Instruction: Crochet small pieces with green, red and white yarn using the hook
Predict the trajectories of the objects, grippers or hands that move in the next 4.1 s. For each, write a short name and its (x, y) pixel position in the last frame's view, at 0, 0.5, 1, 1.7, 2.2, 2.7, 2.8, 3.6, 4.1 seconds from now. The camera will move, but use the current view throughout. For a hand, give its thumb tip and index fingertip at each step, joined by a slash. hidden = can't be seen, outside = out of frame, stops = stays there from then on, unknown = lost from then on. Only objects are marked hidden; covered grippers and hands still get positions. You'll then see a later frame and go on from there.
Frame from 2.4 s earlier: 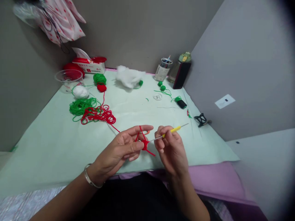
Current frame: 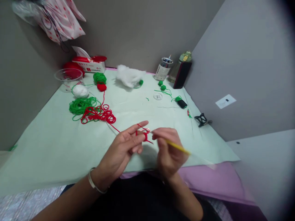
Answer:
yellow-handled crochet hook: (175, 145) (167, 151) (175, 138) (183, 142) (182, 137) (178, 138) (174, 144) (170, 129) (172, 130)
small red crochet piece: (145, 136) (145, 139) (146, 138) (145, 139) (144, 142) (145, 143) (147, 142) (147, 135) (147, 136)
left hand: (148, 134)/(148, 121) (149, 132)/(147, 119) (151, 134)/(148, 118) (151, 133)/(149, 120) (150, 134)/(149, 122) (150, 137)/(142, 112) (151, 138)/(142, 112) (149, 134)/(146, 116) (150, 135)/(145, 118)
right hand: (157, 137)/(151, 134) (150, 138)/(144, 133) (158, 133)/(152, 132) (166, 133)/(161, 131) (165, 133)/(159, 133) (160, 136)/(153, 137) (157, 138)/(150, 137) (164, 126)/(159, 128) (163, 128)/(157, 130)

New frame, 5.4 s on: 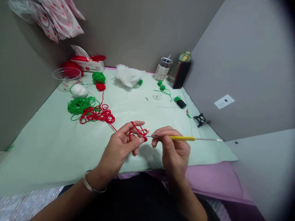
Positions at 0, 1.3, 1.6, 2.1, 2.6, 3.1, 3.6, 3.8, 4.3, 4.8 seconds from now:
yellow-handled crochet hook: (180, 138) (169, 137) (166, 138) (165, 127) (163, 112) (144, 96) (143, 97) (143, 98) (129, 111) (129, 119)
small red crochet piece: (144, 139) (147, 140) (146, 141) (154, 138) (150, 125) (127, 108) (133, 106) (133, 105) (124, 111) (128, 110)
left hand: (147, 137)/(145, 123) (148, 138)/(144, 119) (149, 137)/(143, 119) (117, 117)/(118, 120) (91, 93)/(89, 90) (129, 107)/(127, 111) (133, 102)/(134, 107) (133, 103)/(133, 106) (124, 103)/(124, 113) (126, 109)/(124, 115)
right hand: (164, 135)/(157, 137) (154, 135)/(149, 136) (146, 138)/(147, 137) (154, 133)/(154, 133) (149, 117)/(149, 117) (128, 99)/(127, 103) (132, 98)/(131, 101) (133, 100)/(130, 97) (130, 112)/(127, 117) (130, 102)/(132, 109)

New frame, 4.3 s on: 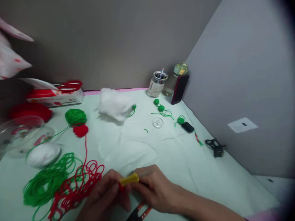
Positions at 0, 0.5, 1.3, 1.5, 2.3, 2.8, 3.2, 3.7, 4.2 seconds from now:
yellow-handled crochet hook: (129, 180) (133, 202) (142, 194) (139, 190) (135, 183) (133, 179) (135, 181) hidden hidden
small red crochet piece: (122, 187) (127, 182) (125, 176) (125, 177) (125, 170) (128, 175) (129, 178) (126, 174) (127, 173)
left hand: (119, 178)/(121, 187) (125, 178)/(123, 185) (132, 177)/(127, 169) (132, 178)/(126, 176) (127, 170)/(127, 171) (128, 172)/(127, 173) (129, 173)/(128, 173) (127, 171)/(127, 175) (128, 171)/(126, 172)
right hand: (131, 186)/(128, 196) (129, 174)/(134, 178) (132, 168)/(136, 181) (133, 166)/(141, 179) (129, 184)/(120, 185) (134, 170)/(129, 176) (130, 170)/(129, 174) (129, 176)/(128, 178) (130, 173)/(127, 176)

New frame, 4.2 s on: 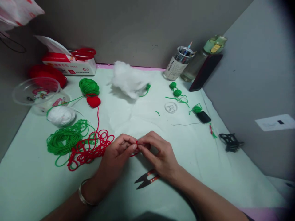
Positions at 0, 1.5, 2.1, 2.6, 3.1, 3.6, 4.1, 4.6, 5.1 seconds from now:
yellow-handled crochet hook: hidden (146, 148) hidden hidden hidden (145, 152) (146, 150) (141, 158) (143, 154)
small red crochet piece: (137, 145) (135, 147) (135, 148) (137, 147) (137, 148) (136, 150) (132, 149) (129, 146) (127, 145)
orange thread snips: (150, 177) (150, 177) (150, 177) (150, 177) (150, 177) (150, 177) (154, 165) (160, 165) (165, 154)
left hand: (138, 143)/(135, 144) (137, 143)/(133, 146) (139, 144)/(134, 145) (137, 144)/(137, 145) (139, 146)/(135, 146) (138, 148)/(133, 146) (135, 144)/(130, 143) (132, 141)/(127, 140) (131, 141)/(123, 140)
right hand: (140, 146)/(136, 147) (138, 148)/(138, 139) (138, 149)/(133, 145) (140, 145)/(138, 148) (140, 147)/(139, 152) (150, 141)/(149, 147) (154, 176)/(143, 175) (158, 156)/(152, 162) (166, 147)/(163, 149)

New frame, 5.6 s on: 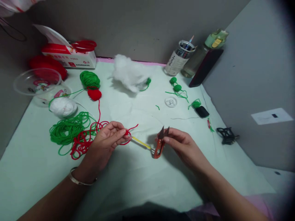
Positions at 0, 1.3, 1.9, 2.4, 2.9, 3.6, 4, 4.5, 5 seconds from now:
yellow-handled crochet hook: (141, 143) (135, 131) (136, 132) (137, 137) (135, 138) (134, 141) (131, 137) (135, 137) (137, 142)
small red crochet piece: (127, 133) (117, 125) (118, 125) (128, 133) (128, 128) (131, 129) (124, 124) (125, 130) (128, 133)
orange thread snips: (160, 143) (166, 133) (164, 133) (155, 139) (145, 145) (141, 158) (143, 155) (154, 143) (141, 142)
left hand: (129, 129)/(122, 129) (118, 122)/(112, 122) (119, 121)/(113, 122) (130, 129)/(125, 129) (130, 129)/(133, 125) (137, 131)/(138, 135) (132, 127)/(132, 130) (129, 129)/(133, 131) (135, 131)/(134, 137)
right hand: (163, 136)/(159, 137) (172, 127)/(168, 128) (168, 128)/(165, 132) (141, 147)/(137, 152) (143, 135)/(143, 141) (139, 151)/(142, 156) (142, 149)/(143, 153) (144, 127)/(142, 137) (141, 139)/(146, 147)

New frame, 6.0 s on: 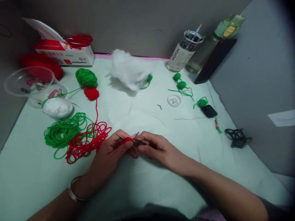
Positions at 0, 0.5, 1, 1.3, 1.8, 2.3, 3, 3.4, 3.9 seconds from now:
yellow-handled crochet hook: (136, 147) (140, 153) (132, 145) (151, 165) (174, 175) outside outside outside outside
small red crochet piece: (129, 141) (131, 142) (124, 133) (131, 142) (143, 164) outside outside outside outside
orange thread snips: (142, 144) (142, 142) (149, 127) stops
loose tangle of red yarn: (87, 142) (87, 142) (87, 142) (87, 142) (87, 142) (83, 153) (70, 185) stops
left hand: (132, 140)/(133, 145) (135, 141)/(134, 148) (129, 134)/(129, 135) (134, 143)/(136, 147) (143, 176)/(144, 182) unknown
right hand: (137, 148)/(139, 153) (138, 144)/(141, 154) (136, 155)/(123, 147) (138, 168)/(129, 153) (158, 178)/(144, 167) outside outside outside outside

